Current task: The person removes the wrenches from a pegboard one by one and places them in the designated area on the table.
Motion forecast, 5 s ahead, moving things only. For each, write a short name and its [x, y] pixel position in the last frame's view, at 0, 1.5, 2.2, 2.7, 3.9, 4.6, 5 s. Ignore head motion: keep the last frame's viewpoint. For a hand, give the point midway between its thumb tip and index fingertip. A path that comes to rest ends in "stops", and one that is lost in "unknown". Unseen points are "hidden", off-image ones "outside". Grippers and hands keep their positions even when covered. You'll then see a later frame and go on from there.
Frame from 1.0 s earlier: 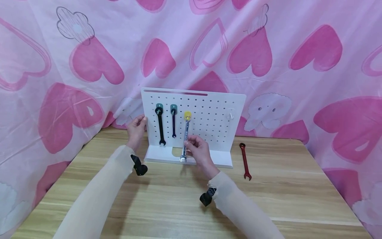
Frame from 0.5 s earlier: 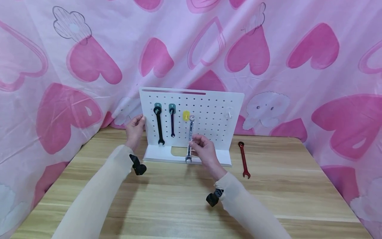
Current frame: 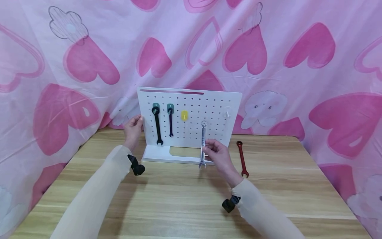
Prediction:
silver wrench: [203, 145] [247, 151] [255, 151] [256, 154] [258, 157] stops
right hand: [204, 147] [247, 151] [257, 152] [259, 154] [261, 157] stops

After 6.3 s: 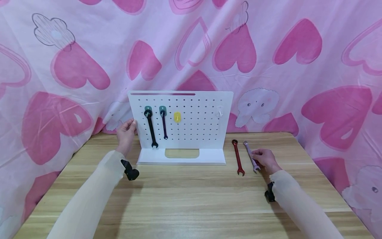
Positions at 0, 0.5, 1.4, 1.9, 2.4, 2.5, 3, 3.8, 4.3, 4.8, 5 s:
right hand: [254, 156] [253, 157] [253, 157] [253, 158] [256, 157] [257, 156] [247, 146] [208, 137] [190, 135] [178, 133] [174, 132]

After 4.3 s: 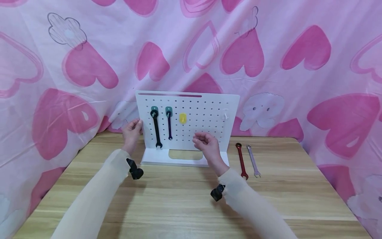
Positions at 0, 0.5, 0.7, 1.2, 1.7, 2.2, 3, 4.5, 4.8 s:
right hand: [195, 136] [182, 134] [179, 133] [174, 130] [171, 129] [169, 129] [166, 129] [167, 135] [167, 136]

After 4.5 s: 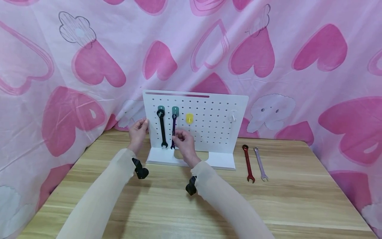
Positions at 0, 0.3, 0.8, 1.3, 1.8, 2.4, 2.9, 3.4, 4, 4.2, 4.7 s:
purple wrench: [174, 131] [174, 132] [173, 133] [172, 134] [172, 134] [169, 133] [172, 133] [185, 133] [212, 135] [224, 136] [248, 140]
right hand: [173, 135] [173, 136] [172, 137] [171, 137] [171, 137] [168, 135] [171, 135] [184, 136] [212, 139] [224, 139] [248, 142]

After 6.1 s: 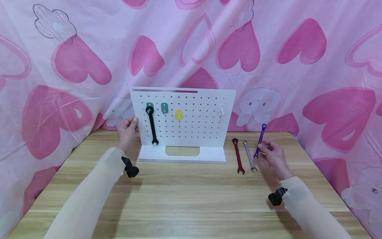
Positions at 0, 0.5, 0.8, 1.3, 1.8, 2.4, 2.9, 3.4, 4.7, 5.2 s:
purple wrench: [260, 141] [263, 147] [262, 152] [260, 153] stops
right hand: [261, 144] [265, 150] [265, 153] [263, 155] [263, 156] [264, 156] [263, 157] [264, 158] [266, 156] [254, 137]

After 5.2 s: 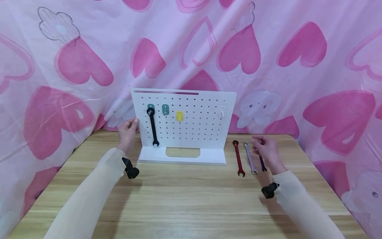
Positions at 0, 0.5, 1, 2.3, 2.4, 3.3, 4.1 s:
right hand: [255, 139] [222, 133] [189, 137] [158, 131] [158, 131] [153, 131] [150, 132]

